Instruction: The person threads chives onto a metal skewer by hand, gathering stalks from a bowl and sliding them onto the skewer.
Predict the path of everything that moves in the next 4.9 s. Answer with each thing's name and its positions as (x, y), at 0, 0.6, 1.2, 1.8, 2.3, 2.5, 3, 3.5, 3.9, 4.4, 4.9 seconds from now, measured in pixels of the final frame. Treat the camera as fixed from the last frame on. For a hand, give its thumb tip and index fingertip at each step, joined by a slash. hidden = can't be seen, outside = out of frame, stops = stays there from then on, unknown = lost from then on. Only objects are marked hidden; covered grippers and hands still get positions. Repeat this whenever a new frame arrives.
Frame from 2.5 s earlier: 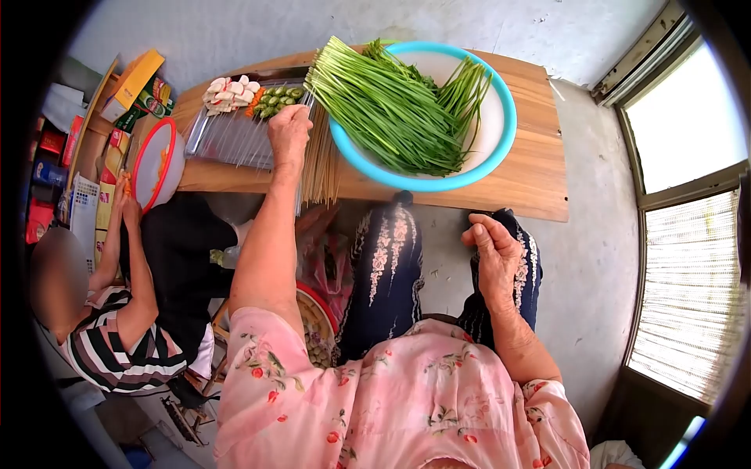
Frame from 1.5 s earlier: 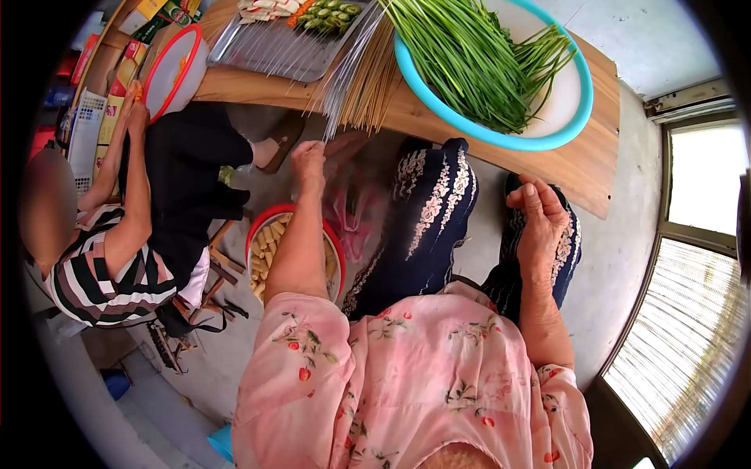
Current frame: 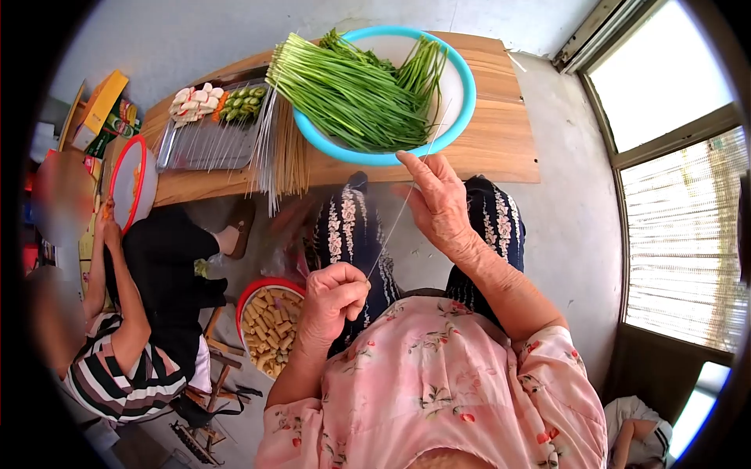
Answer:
thin metal skewer: (411, 191) (541, 114) (545, 111) (548, 115) (550, 141) (546, 154) (567, 185) (583, 269) (559, 290) (553, 276) (542, 258)
small bunch of green chives: (420, 76) (420, 76) (431, 81) (425, 47) (395, 15) (401, 13) (513, 40) (396, 255) (389, 276) (392, 271) (406, 273)
left hand: (361, 283)/(363, 288) (424, 73)/(402, 60) (445, 76)/(427, 60) (432, 19)/(427, 13) outside outside outside (408, 187)/(408, 172) (397, 221)/(393, 201) (403, 220)/(397, 200) (422, 227)/(418, 211)
right hand: (403, 188)/(404, 156) (530, 88)/(513, 83) (534, 89)/(520, 89) (530, 92)/(518, 91) (526, 112)/(523, 106) (524, 127)/(520, 122) (557, 157)/(549, 150) (547, 248)/(532, 235) (510, 265)/(495, 247) (493, 247)/(489, 238) (479, 230)/(467, 222)

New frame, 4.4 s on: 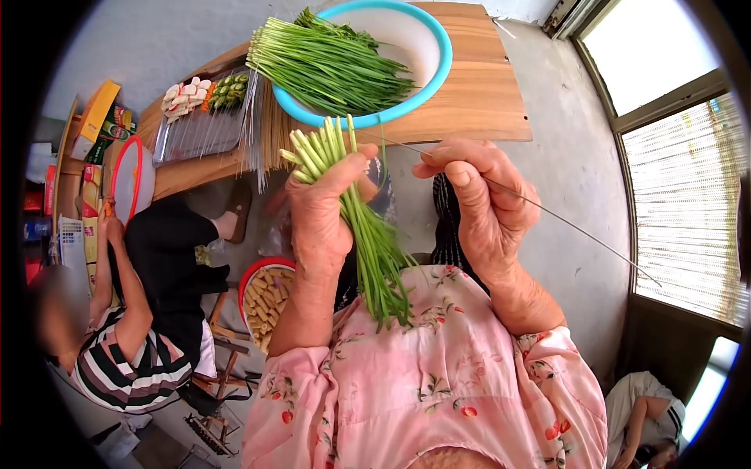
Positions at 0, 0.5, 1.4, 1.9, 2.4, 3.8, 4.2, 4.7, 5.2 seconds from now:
thin metal skewer: (524, 198) (513, 182) (511, 197) (508, 202) (510, 179) (505, 189) (502, 181) (501, 196) (499, 204)
small bunch of green chives: (359, 218) (374, 219) stops
left hand: (359, 158)/(353, 141) (379, 163)/(376, 150) (368, 161)/(350, 148) (367, 161)/(349, 147) (353, 152)/(351, 144) (358, 158)/(349, 147) (357, 153)/(349, 144) stops
right hand: (446, 167)/(442, 160) (432, 153)/(421, 150) (448, 168)/(431, 165) (433, 172)/(431, 166) (460, 155)/(443, 154) (446, 167)/(429, 163) (440, 162)/(423, 161) (444, 171)/(425, 168) (431, 176)/(429, 170)

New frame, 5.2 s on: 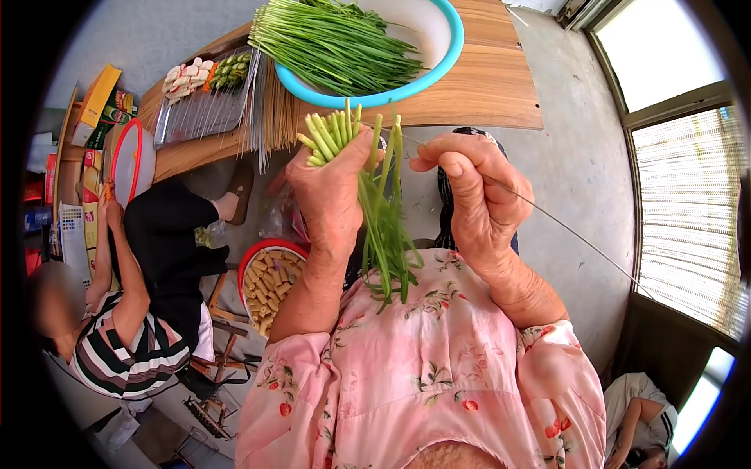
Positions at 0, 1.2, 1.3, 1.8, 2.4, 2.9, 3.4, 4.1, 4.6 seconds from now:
thin metal skewer: (514, 192) (518, 170) (517, 166) (511, 164) (506, 138) (510, 152) (502, 151) (505, 150) (487, 134)
small bunch of green chives: (372, 202) (376, 200) (375, 199) (381, 196) (377, 197) (379, 196) (383, 195) stops
left hand: (366, 131)/(357, 123) (356, 131)/(363, 120) (355, 131)/(364, 120) (373, 134)/(378, 119) (356, 131)/(355, 116) (362, 133)/(358, 117) (371, 136)/(372, 122) (365, 130)/(355, 116) (373, 132)/(366, 119)
right hand: (440, 158)/(439, 152) (471, 147)/(447, 139) (472, 143)/(447, 139) (466, 141)/(441, 134) (489, 119)/(459, 123) (471, 133)/(447, 133) (470, 130)/(444, 127) (472, 132)/(446, 131) (480, 118)/(449, 121)

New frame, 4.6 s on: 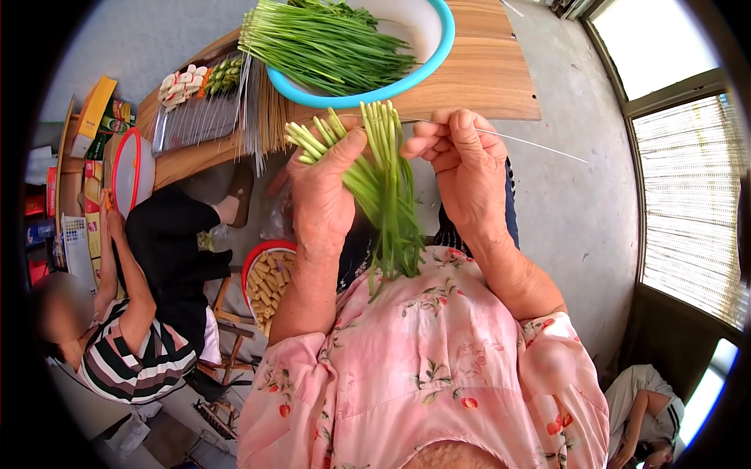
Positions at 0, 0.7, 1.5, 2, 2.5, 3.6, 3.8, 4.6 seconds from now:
thin metal skewer: (475, 129) (514, 142) (499, 148) (498, 146) (497, 156) (488, 132) (487, 132) (492, 148)
small bunch of green chives: (373, 193) (360, 195) (365, 196) (362, 198) (361, 200) (361, 216) stops
left hand: (359, 134)/(352, 120) (355, 131)/(347, 122) (367, 136)/(358, 125) (361, 135)/(353, 125) (367, 139)/(358, 130) (372, 165)/(368, 150) (368, 172)/(358, 152) (346, 153)/(348, 142)
right hand: (467, 113)/(436, 118) (489, 126)/(460, 122) (464, 130)/(437, 127) (463, 129)/(437, 129) (456, 138)/(432, 134) (484, 115)/(457, 116) (484, 115)/(456, 117) (467, 132)/(442, 133)

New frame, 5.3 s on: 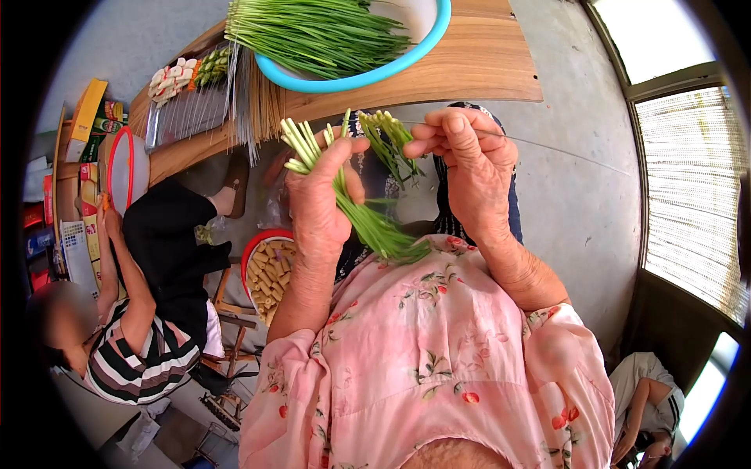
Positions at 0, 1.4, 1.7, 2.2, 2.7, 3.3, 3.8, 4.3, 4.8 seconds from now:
thin metal skewer: (493, 134) (491, 110) (489, 112) (505, 133) (512, 136) (504, 125) (498, 134) (520, 133) (527, 150)
small bunch of green chives: (351, 205) (345, 178) (350, 182) (356, 192) (361, 193) (353, 180) (356, 182) stops
left hand: (343, 141)/(343, 130) (343, 114)/(330, 98) (349, 116)/(344, 106) (356, 125)/(354, 119) (363, 126)/(362, 121) (354, 115)/(354, 105) (364, 124)/(360, 111) (352, 129)/(354, 124) (353, 133)/(356, 122)
right hand: (454, 116)/(429, 118) (495, 93)/(458, 100) (486, 97)/(452, 106) (409, 138)/(412, 116) (407, 139)/(410, 119) (456, 108)/(429, 100) (440, 114)/(414, 111) (472, 115)/(450, 106) (467, 124)/(449, 114)

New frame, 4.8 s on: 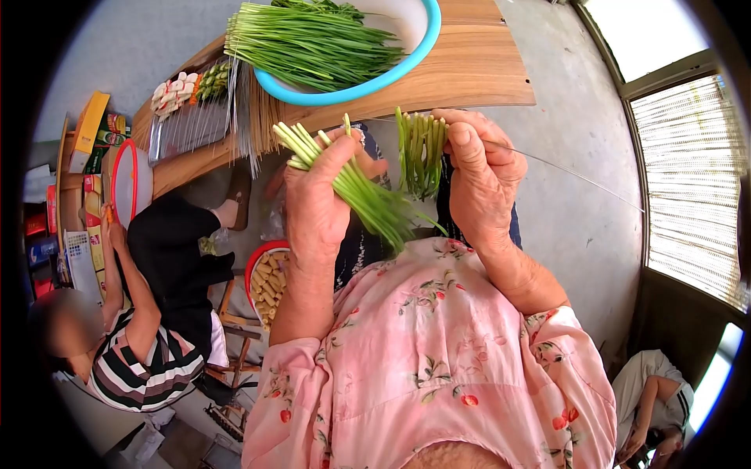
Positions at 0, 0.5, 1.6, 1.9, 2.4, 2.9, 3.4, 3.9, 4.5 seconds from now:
thin metal skewer: (510, 149) (501, 155) (491, 150) (489, 151) (488, 151) (487, 156) (484, 203) (489, 227) (486, 267)
small bunch of green chives: (356, 190) (356, 189) (347, 200) (346, 199) (347, 198) (346, 199) (342, 198) (342, 206) (345, 227)
left hand: (347, 141)/(350, 131) (352, 143)/(352, 132) (344, 147)/(344, 116) (346, 150)/(348, 113) (348, 152)/(352, 110) (346, 153)/(353, 111) (346, 157)/(333, 111) (342, 165)/(322, 110) (347, 184)/(328, 130)
right hand: (451, 127)/(434, 119) (431, 139)/(421, 129) (412, 143)/(400, 139) (411, 144)/(396, 139) (414, 141)/(402, 139) (413, 147)/(401, 144) (387, 179)/(385, 158) (389, 197)/(386, 172) (376, 228)/(375, 197)

